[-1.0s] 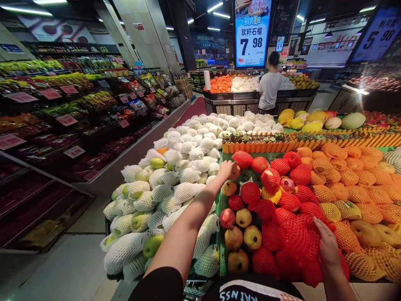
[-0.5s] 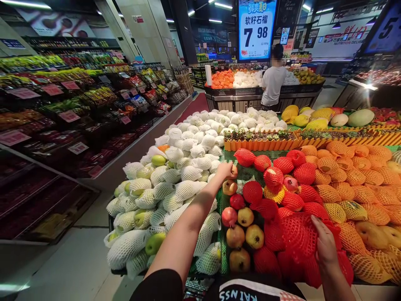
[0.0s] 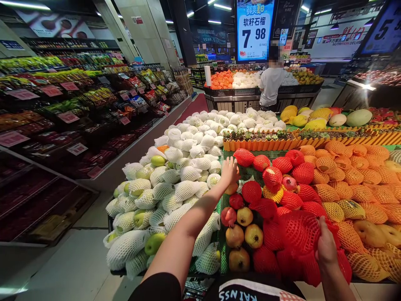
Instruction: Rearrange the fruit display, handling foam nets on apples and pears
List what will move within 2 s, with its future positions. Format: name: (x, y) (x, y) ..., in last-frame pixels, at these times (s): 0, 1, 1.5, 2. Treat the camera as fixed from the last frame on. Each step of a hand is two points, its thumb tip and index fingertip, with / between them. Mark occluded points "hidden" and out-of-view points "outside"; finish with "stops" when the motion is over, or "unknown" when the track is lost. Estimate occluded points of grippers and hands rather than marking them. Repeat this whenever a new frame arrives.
stretched red foam net: (303, 232) (288, 256) (273, 264) (273, 264)
yellowish pomegranate: (252, 191) (256, 191) (273, 205) (273, 217)
red foam net: (252, 191) (257, 191) (281, 215) (286, 221)
left hand: (241, 177)/(238, 162) (260, 203)/(256, 183) (275, 236)/(275, 232) (268, 240)/(264, 217)
right hand: (314, 218)/(306, 217) (285, 221)/(282, 220) unknown

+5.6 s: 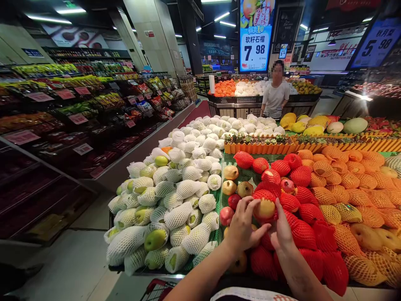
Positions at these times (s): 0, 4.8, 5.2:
large yellow pomegranate: hidden (250, 215) (255, 226)
wide red foam net: hidden (251, 214) (259, 226)
left hand: (266, 222)/(262, 202) (248, 224)/(248, 200) (242, 217)/(251, 213)
right hand: (273, 200)/(265, 200) (263, 225)/(263, 210) (267, 222)/(272, 222)

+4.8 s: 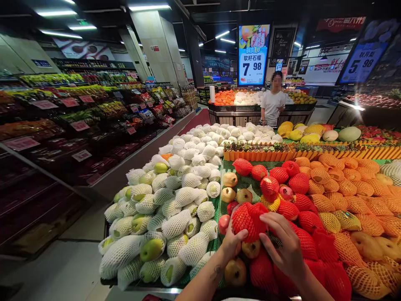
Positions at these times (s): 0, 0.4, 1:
large yellow pomegranate: (249, 222) (254, 234) (240, 225)
wide red foam net: (250, 222) (258, 234) (302, 233)
left hand: (247, 232)/(247, 207) (240, 225)/(250, 220) (236, 229)/(237, 213)
right hand: (261, 232)/(261, 217) (266, 229)/(271, 230) (291, 218)/(298, 210)

